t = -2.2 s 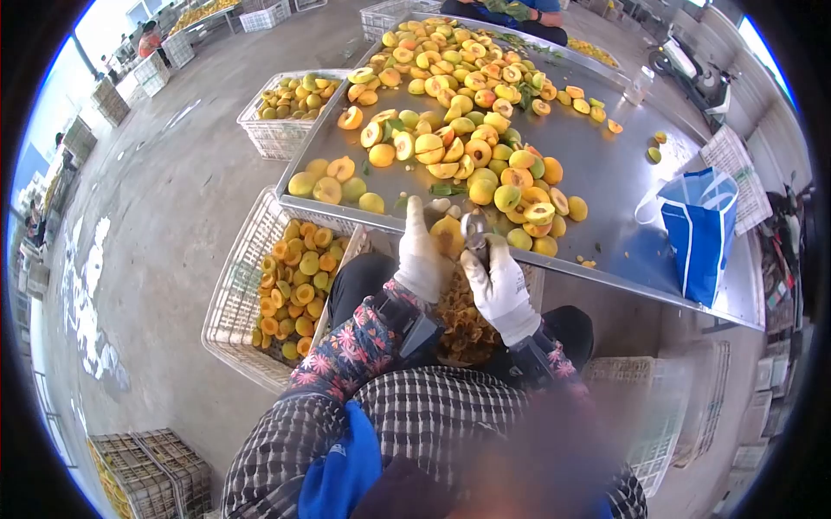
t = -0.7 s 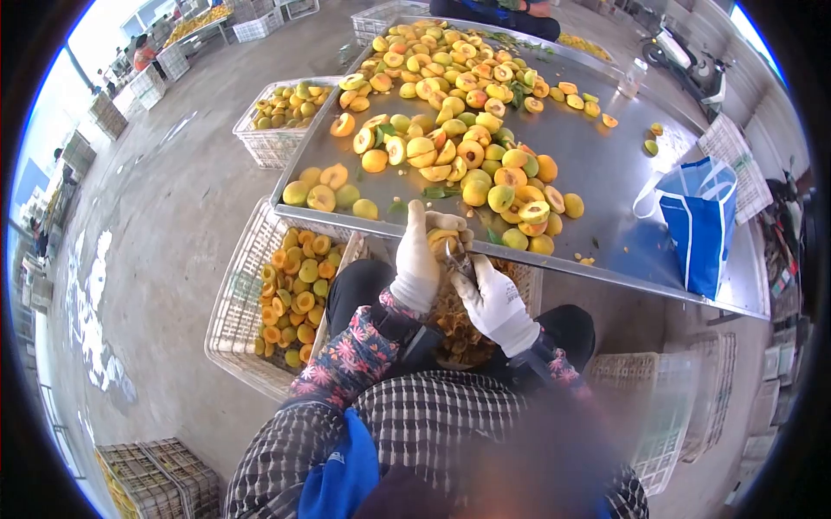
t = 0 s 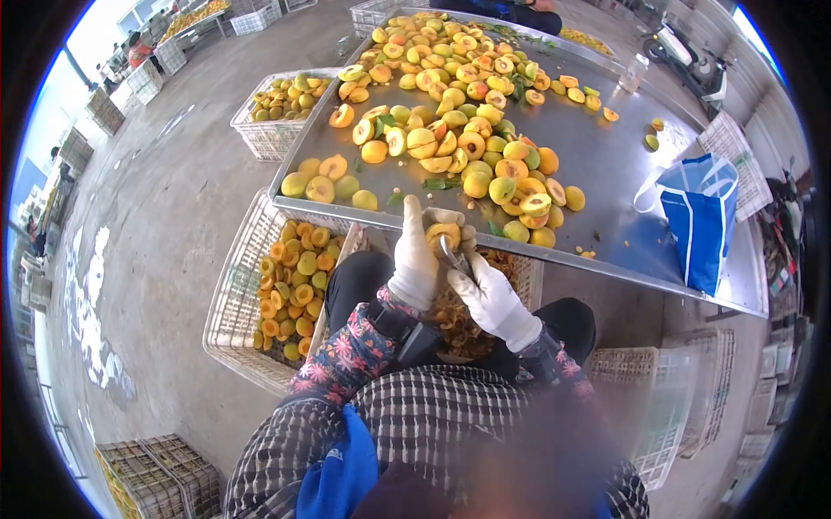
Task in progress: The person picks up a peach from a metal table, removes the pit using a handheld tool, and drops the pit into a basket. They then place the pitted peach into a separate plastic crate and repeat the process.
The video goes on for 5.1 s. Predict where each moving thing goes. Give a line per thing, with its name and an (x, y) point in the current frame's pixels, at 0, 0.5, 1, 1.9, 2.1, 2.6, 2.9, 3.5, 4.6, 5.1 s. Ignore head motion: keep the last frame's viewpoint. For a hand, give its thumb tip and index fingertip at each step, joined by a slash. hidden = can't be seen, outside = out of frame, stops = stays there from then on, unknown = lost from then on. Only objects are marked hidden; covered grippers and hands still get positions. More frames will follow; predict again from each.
metal pitting tool: (453, 256) (451, 278) (475, 280) (477, 314) (475, 295) (455, 232) (464, 262) (463, 272) (485, 316) (467, 252)
orange-yellow peach half: (332, 167) (332, 167) (332, 167) (342, 168) (354, 149) (446, 210) (459, 233) (459, 252) hidden hidden
greenish peach half: (347, 188) (347, 188) (347, 188) (347, 188) (347, 188) (347, 188) (347, 188) (347, 188) (356, 188) (403, 198)
left hand: (409, 199)/(448, 218) (420, 205)/(449, 224) (413, 200)/(445, 219) (346, 166)/(333, 153) (360, 146)/(352, 137) (412, 184)/(443, 183) (434, 191)/(467, 212) (449, 202)/(468, 242) (354, 196)/(365, 181) (373, 164)/(413, 172)
right hand: (454, 276)/(457, 253) (453, 290)/(449, 268) (488, 294)/(477, 313) (483, 329)/(480, 298) (480, 311)/(481, 285) (461, 258)/(467, 240) (464, 278)/(468, 251) (465, 281)/(451, 297) (488, 329)/(486, 300) (468, 276)/(475, 249)

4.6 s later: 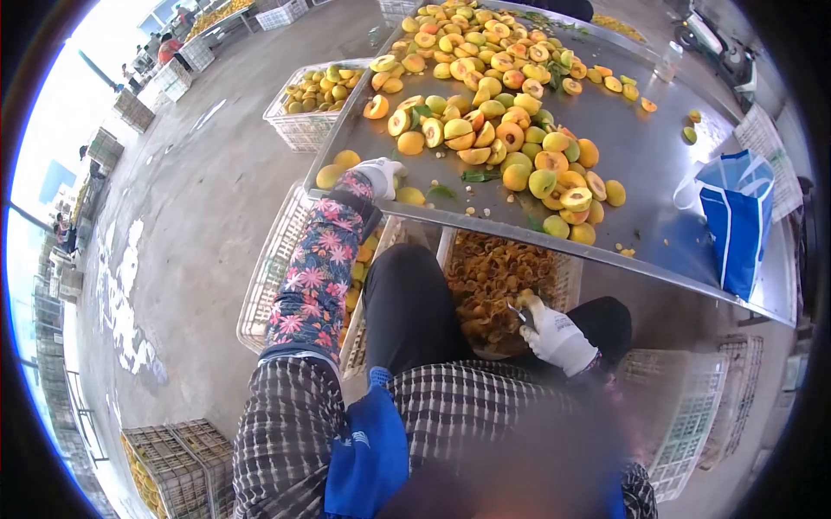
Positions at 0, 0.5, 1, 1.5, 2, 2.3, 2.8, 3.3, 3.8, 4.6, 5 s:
metal pitting tool: (522, 314) (507, 251) (499, 248) (493, 257) (496, 259) (494, 266) (494, 273) (500, 276) (516, 281) (522, 309) (506, 250)
greenish peach half: (393, 180) (441, 193) (482, 231) (480, 240) (487, 238) (488, 247) (492, 251) (496, 258) (510, 263) hidden hidden
yellow-green peach half: (410, 197) (410, 197) (410, 197) (410, 197) (410, 197) (410, 197) (410, 197) (410, 197) (410, 197) (410, 196) (449, 197)
left hand: (391, 188)/(402, 173) (409, 158)/(450, 166) (476, 201)/(501, 207) (456, 199)/(488, 213) (459, 204)/(490, 214) (467, 204)/(499, 228) (479, 207)/(503, 241) (487, 207)/(505, 252) (502, 213)/(518, 246) (425, 187)/(413, 178) (432, 166)/(463, 178)
right hand: (524, 328)/(524, 297) (506, 275)/(514, 248) (504, 269)/(512, 245) (498, 277)/(504, 247) (498, 280)/(510, 265) (495, 293)/(509, 269) (488, 298)/(498, 265) (495, 295)/(491, 292) (525, 289)/(516, 306) (524, 324)/(525, 291) (506, 274)/(512, 244)

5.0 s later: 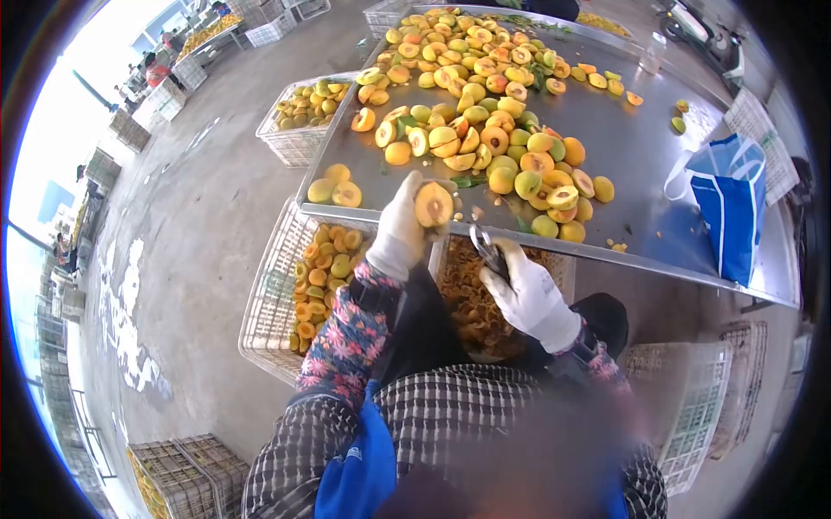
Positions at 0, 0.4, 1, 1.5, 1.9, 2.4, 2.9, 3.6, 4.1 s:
metal pitting tool: (488, 252) (478, 249) (499, 240) (486, 254) (494, 267) (488, 273) (507, 281) (520, 318) (507, 318)
yellow-green peach half: (434, 204) (467, 230) (473, 228) (474, 241) (474, 249) (479, 254) (493, 259) hidden hidden
left hand: (413, 174)/(444, 185) (436, 196)/(476, 213) (454, 209)/(476, 198) (447, 194)/(481, 215) (451, 202)/(488, 223) (462, 212)/(490, 243) (482, 208)/(496, 237) (333, 201)/(320, 188) (342, 165)/(340, 160)
right hand: (489, 275)/(494, 245) (481, 278)/(489, 248) (496, 266)/(504, 240) (489, 279)/(500, 256) (497, 285)/(500, 248) (486, 295)/(480, 278) (516, 287)/(504, 299) (521, 334)/(531, 326) (510, 338)/(523, 331)

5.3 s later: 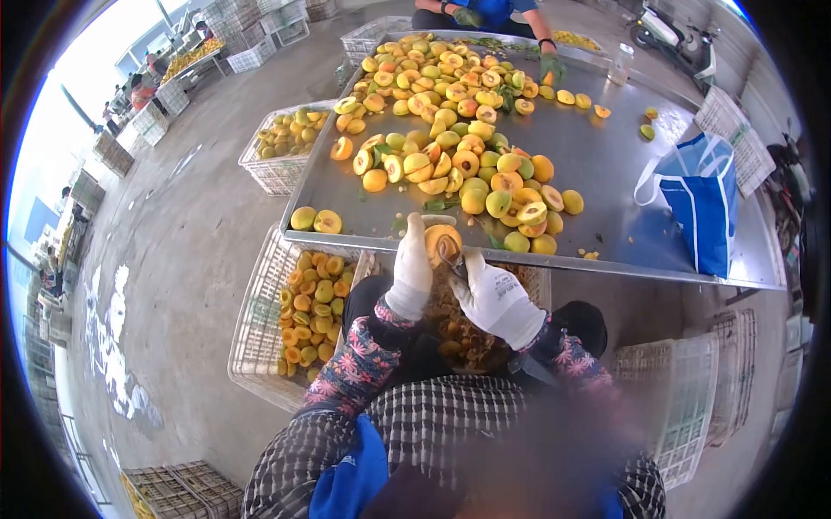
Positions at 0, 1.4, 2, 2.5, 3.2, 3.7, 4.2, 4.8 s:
metal pitting tool: (453, 259) (490, 277) (473, 279) (473, 292) (471, 295) (468, 300) (467, 296) (475, 298)
golden peach half: (441, 244) (453, 260) (460, 268) (459, 280) (459, 278) (462, 281) (461, 280) (467, 284)
left hand: (408, 214)/(446, 220) (430, 231)/(462, 236) (437, 235)/(466, 246) (442, 242)/(465, 265) (435, 232)/(473, 258) (441, 239)/(469, 266) (438, 239)/(466, 262) (452, 241)/(469, 264)
right hand: (458, 277)/(463, 258) (488, 295)/(493, 274) (476, 299)/(484, 282) (478, 310)/(485, 290) (472, 308)/(475, 288) (465, 311)/(467, 300) (464, 307)/(454, 311) (472, 307)/(469, 317)

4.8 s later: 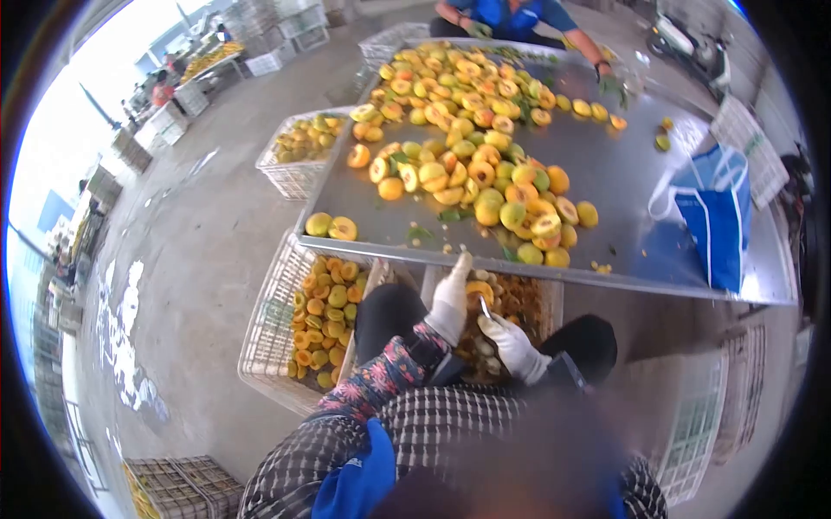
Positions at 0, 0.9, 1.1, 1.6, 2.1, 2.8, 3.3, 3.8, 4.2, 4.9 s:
metal pitting tool: (486, 310) (490, 334) (491, 337) (487, 342) (478, 250) (490, 267) (483, 290) (493, 297) (492, 343) (492, 330)
orange peach half: (449, 196) (449, 196) (449, 196) (450, 199) (458, 230) (474, 252) (481, 271) (489, 273) hidden hidden
green-skinned peach half: (513, 215) (513, 215) (513, 215) (513, 215) (513, 215) (513, 215) (513, 215) (513, 215) (513, 215) (495, 219)
left hand: (465, 252)/(481, 276) (382, 210)/(376, 207) (439, 178)/(424, 196) (451, 192)/(446, 189) (432, 200)/(459, 201) (452, 225)/(483, 231) (463, 228)/(493, 254) (474, 233)/(497, 252) (373, 254)/(361, 239) (496, 203)/(505, 198)
right hand: (482, 318)/(479, 329) (491, 345)/(493, 326) (490, 347)/(493, 325) (486, 353)/(491, 337) (480, 275)/(488, 248) (487, 293)/(490, 265) (478, 305)/(478, 308) (503, 303)/(488, 322) (495, 352)/(499, 345) (494, 345)/(497, 341)

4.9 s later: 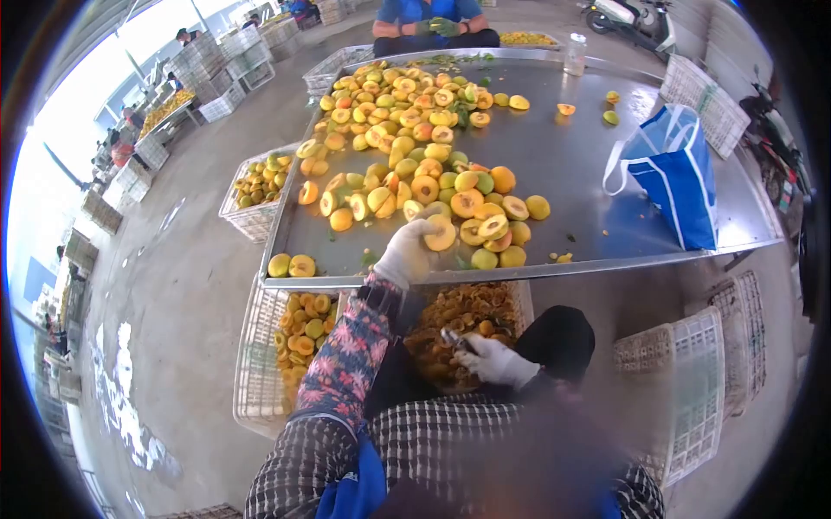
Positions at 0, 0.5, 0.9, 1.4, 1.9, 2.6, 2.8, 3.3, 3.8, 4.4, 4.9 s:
metal pitting tool: (456, 340) (439, 279) (437, 300) (433, 309) (435, 315) (427, 319) (425, 319) (445, 325) (434, 347) hidden hidden
green-skinned peach half: (439, 232) (428, 266) (427, 284) (424, 285) (426, 294) (422, 303) (419, 295) (299, 306) hidden hidden hidden
left hand: (434, 217)/(445, 210) (403, 244)/(422, 234) (395, 253)/(427, 259) (388, 263)/(421, 263) (407, 263)/(432, 276) (412, 262)/(434, 294) (394, 258)/(419, 275) (276, 310)/(286, 289) (307, 352)/(293, 340) (337, 318)/(322, 305) (312, 355)/(301, 333)
right hand: (460, 354)/(464, 349) (442, 300)/(447, 281) (440, 318)/(450, 300) (430, 324)/(442, 303) (433, 332)/(441, 307) (425, 329)/(424, 335) (421, 331)/(419, 336) (448, 335)/(448, 339) (433, 356)/(446, 360) (445, 360)/(447, 356) (429, 354)/(437, 354)

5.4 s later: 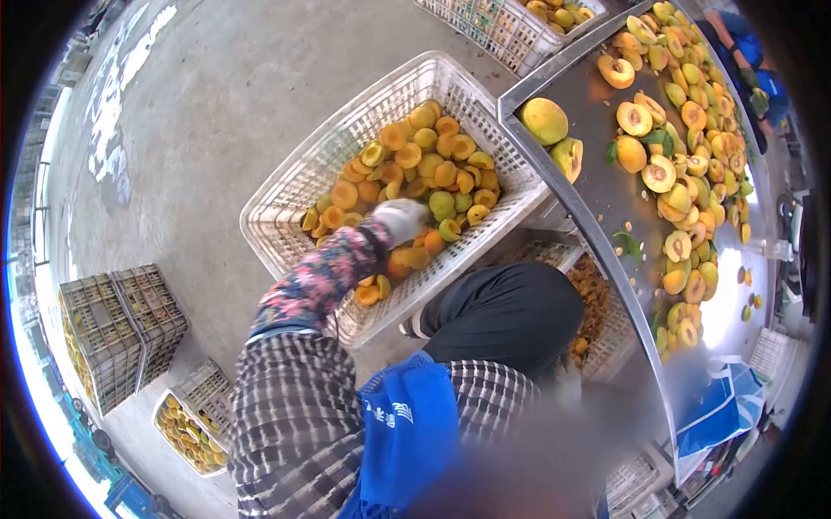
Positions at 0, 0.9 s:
left hand: (416, 233)/(422, 219) (410, 175)/(402, 150)

